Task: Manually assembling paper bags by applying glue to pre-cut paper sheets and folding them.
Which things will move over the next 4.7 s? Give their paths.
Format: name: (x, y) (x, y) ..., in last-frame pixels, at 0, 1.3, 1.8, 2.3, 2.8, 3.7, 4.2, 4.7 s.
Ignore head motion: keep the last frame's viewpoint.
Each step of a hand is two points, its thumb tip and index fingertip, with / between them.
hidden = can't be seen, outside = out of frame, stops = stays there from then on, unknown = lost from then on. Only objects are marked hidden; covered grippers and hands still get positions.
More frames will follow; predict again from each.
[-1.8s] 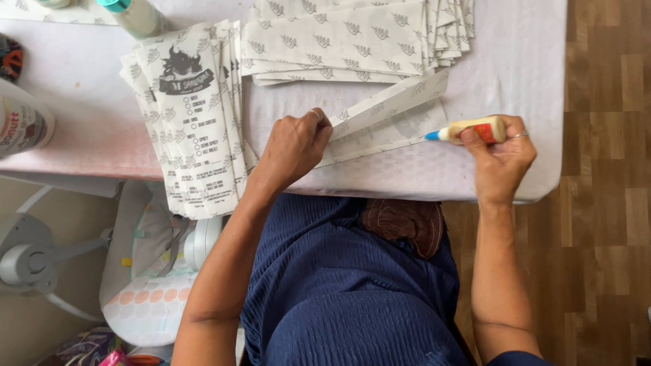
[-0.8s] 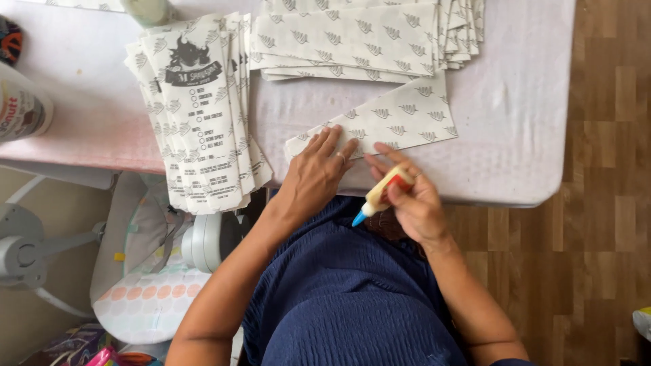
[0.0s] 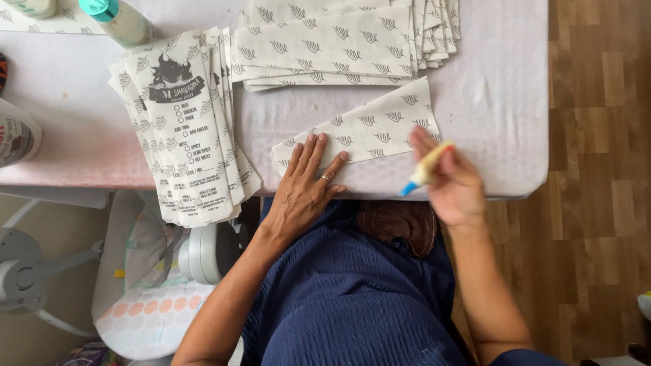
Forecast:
glue bottle with blue tip: (429, 167) (465, 165) (478, 147) (492, 128) (493, 123) (506, 142) (447, 143) (325, 153)
white leaf-print paper bag: (361, 132) (359, 140) (349, 162) (183, 128) (189, 130) stops
white leaf-print paper bag: (325, 46) (325, 46) (325, 46) (343, 80) (371, 130) (382, 128) (380, 124) (377, 124)
left hand: (346, 188)/(348, 153) (330, 197)/(293, 145) (335, 186)/(349, 164) (173, 132)/(147, 121) (344, 157)/(344, 137) (333, 131)/(324, 138) (331, 128)/(325, 128) (330, 122)/(322, 127)
right hand: (445, 151)/(433, 136) (484, 151)/(472, 138) (469, 97)/(485, 70) (404, 102)/(393, 96) (480, 139)/(503, 112) (499, 139)/(524, 138) (435, 145)/(456, 134) (321, 157)/(332, 148)

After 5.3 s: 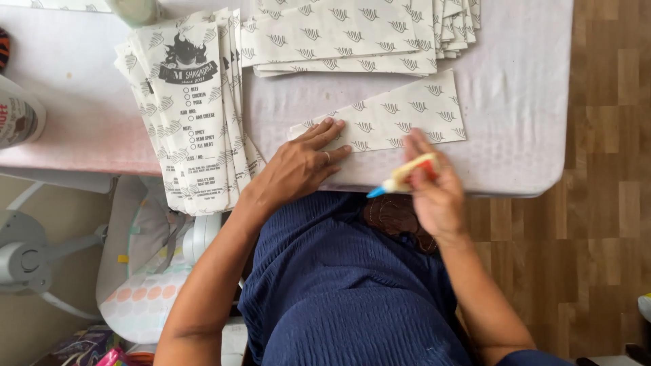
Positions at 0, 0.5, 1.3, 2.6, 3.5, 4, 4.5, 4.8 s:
glue bottle with blue tip: (407, 175) (458, 165) (509, 127) (427, 136) (393, 142) (332, 140) (437, 174) (434, 178)
white leaf-print paper bag: (381, 122) (380, 121) (206, 109) stops
white leaf-print paper bag: (334, 30) (334, 30) (328, 28) (381, 119) (383, 117) (384, 122) (378, 123) (378, 123)
left hand: (338, 168)/(351, 151) (345, 173)/(351, 154) (197, 145)/(175, 144) (341, 127)/(336, 128) (337, 116)/(335, 115) (335, 118)/(332, 123) (334, 168)/(346, 155) (339, 165)/(348, 156)
right hand: (415, 166)/(416, 140) (471, 155)/(471, 151) (375, 73)/(372, 41) (417, 140)/(433, 127) (391, 144)/(404, 134) (336, 144)/(345, 131) (451, 169)/(452, 154) (444, 169)/(440, 161)

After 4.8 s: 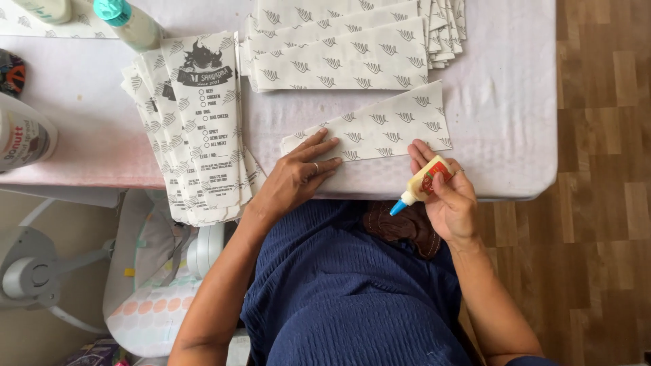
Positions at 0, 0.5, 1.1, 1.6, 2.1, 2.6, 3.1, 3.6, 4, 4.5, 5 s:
glue bottle with blue tip: (425, 182) (481, 139) (488, 141) (492, 137) (462, 138) (404, 144) (485, 133) (380, 143) (316, 154) (493, 132) (492, 140)
white leaf-print paper bag: (371, 130) (368, 160) (207, 120) stops
white leaf-print paper bag: (344, 61) (344, 61) (357, 119) (364, 121) (363, 124) (364, 122) (377, 120) (375, 117) (377, 114) (364, 124) (360, 123)
left hand: (334, 172)/(343, 163) (334, 190)/(340, 183) (197, 144)/(167, 147) (337, 151)/(336, 141) (342, 149)/(343, 142) (332, 138)/(327, 149) (328, 121)/(325, 126) (326, 117)/(323, 120) (328, 119)/(324, 123) (348, 163)/(350, 131) (357, 172)/(352, 130)
right hand: (436, 173)/(432, 165) (480, 136)/(491, 115) (431, 133)/(404, 123) (483, 142)/(498, 133) (459, 142)/(477, 129) (400, 148)/(413, 137) (483, 131)/(504, 127) (376, 145)/(389, 136) (314, 156)/(323, 148) (497, 131)/(512, 102) (384, 178)/(384, 136)

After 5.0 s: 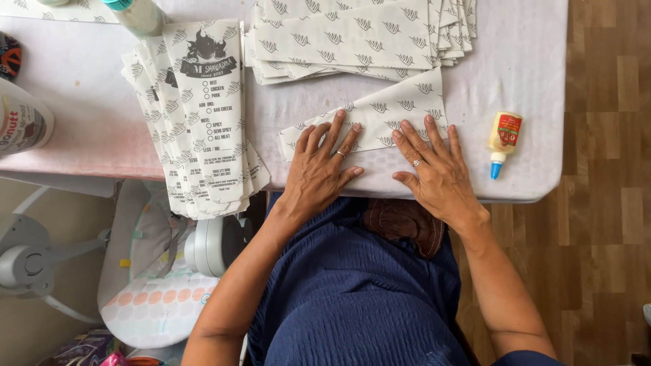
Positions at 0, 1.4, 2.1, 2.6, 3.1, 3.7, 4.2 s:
white leaf-print paper bag: (368, 119) (362, 143) (363, 145) (356, 143) (363, 168) (191, 119) (201, 121)
white leaf-print paper bag: (345, 38) (345, 38) (345, 38) (345, 38) (344, 37) (373, 122) (377, 123)
left hand: (363, 169)/(360, 126) (362, 190)/(351, 135) (331, 156)/(313, 120) (324, 160)/(293, 122) (339, 186)/(371, 157) (184, 128)/(138, 115) (348, 149)/(348, 132)
right hand: (391, 176)/(392, 133) (394, 160)/(409, 113) (387, 172)/(411, 115) (353, 187)/(379, 118) (402, 91)/(410, 54) (411, 151)/(407, 133) (507, 130)/(524, 123)

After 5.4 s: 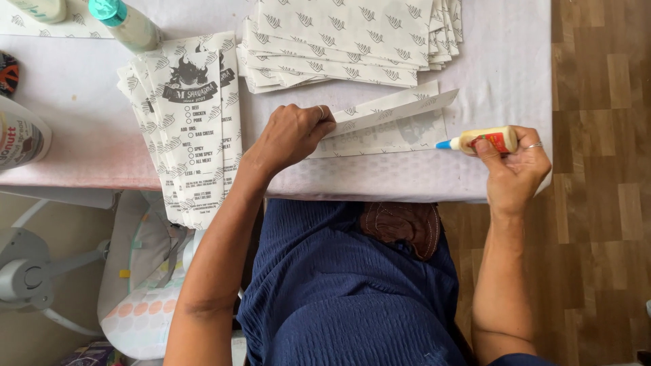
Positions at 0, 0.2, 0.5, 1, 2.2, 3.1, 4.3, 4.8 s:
glue bottle with blue tip: (482, 141) (429, 145) (348, 146) (435, 133) (504, 145) (504, 145) (499, 134) (437, 145)
white leaf-print paper bag: (378, 124) (376, 124) (378, 120) (369, 128) (365, 126) (365, 130) (185, 132) (185, 132)
white leaf-print paper bag: (346, 27) (346, 27) (346, 27) (346, 27) (346, 27) (346, 27) (370, 119) (371, 120)
left hand: (329, 125)/(324, 126) (328, 120)/(325, 121) (328, 120)/(325, 123) (331, 131)/(326, 130) (342, 151)/(346, 124) (385, 204)/(366, 140) (340, 149)/(340, 120) (334, 146)/(332, 142)
right hand: (480, 139)/(501, 134) (423, 145)/(441, 137) (345, 150)/(357, 142) (436, 124)/(469, 103) (351, 159)/(352, 120) (450, 109)/(450, 84) (488, 144)/(518, 112) (437, 148)/(458, 134)

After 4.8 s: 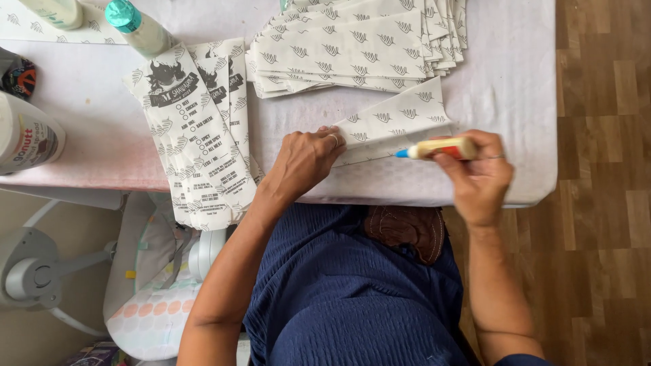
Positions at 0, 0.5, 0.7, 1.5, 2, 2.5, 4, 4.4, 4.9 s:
glue bottle with blue tip: (441, 149) (510, 138) (498, 139) (320, 164) (499, 144) stops
white leaf-print paper bag: (376, 125) (386, 125) (386, 128) (383, 125) (373, 131) (371, 132) (368, 136) (369, 179) (206, 129)
white leaf-print paper bag: (341, 49) (341, 49) (341, 49) (341, 49) (341, 49) (341, 49) (341, 49) (339, 51) (373, 135)
left hand: (339, 150)/(337, 146) (334, 138)/(330, 137) (334, 137)/(330, 136) (333, 131)/(328, 133) (350, 163)/(358, 138) (359, 183)/(366, 153) (368, 191)/(292, 129) (348, 199)/(372, 170) (188, 140)/(165, 130)
right hand: (441, 153)/(462, 139) (513, 134)/(540, 128) (500, 136)/(523, 129) (324, 165)/(334, 157) (502, 137)/(521, 113) (405, 184)/(426, 139) (420, 111)/(442, 86) (383, 91)/(376, 54) (454, 160)/(446, 136)

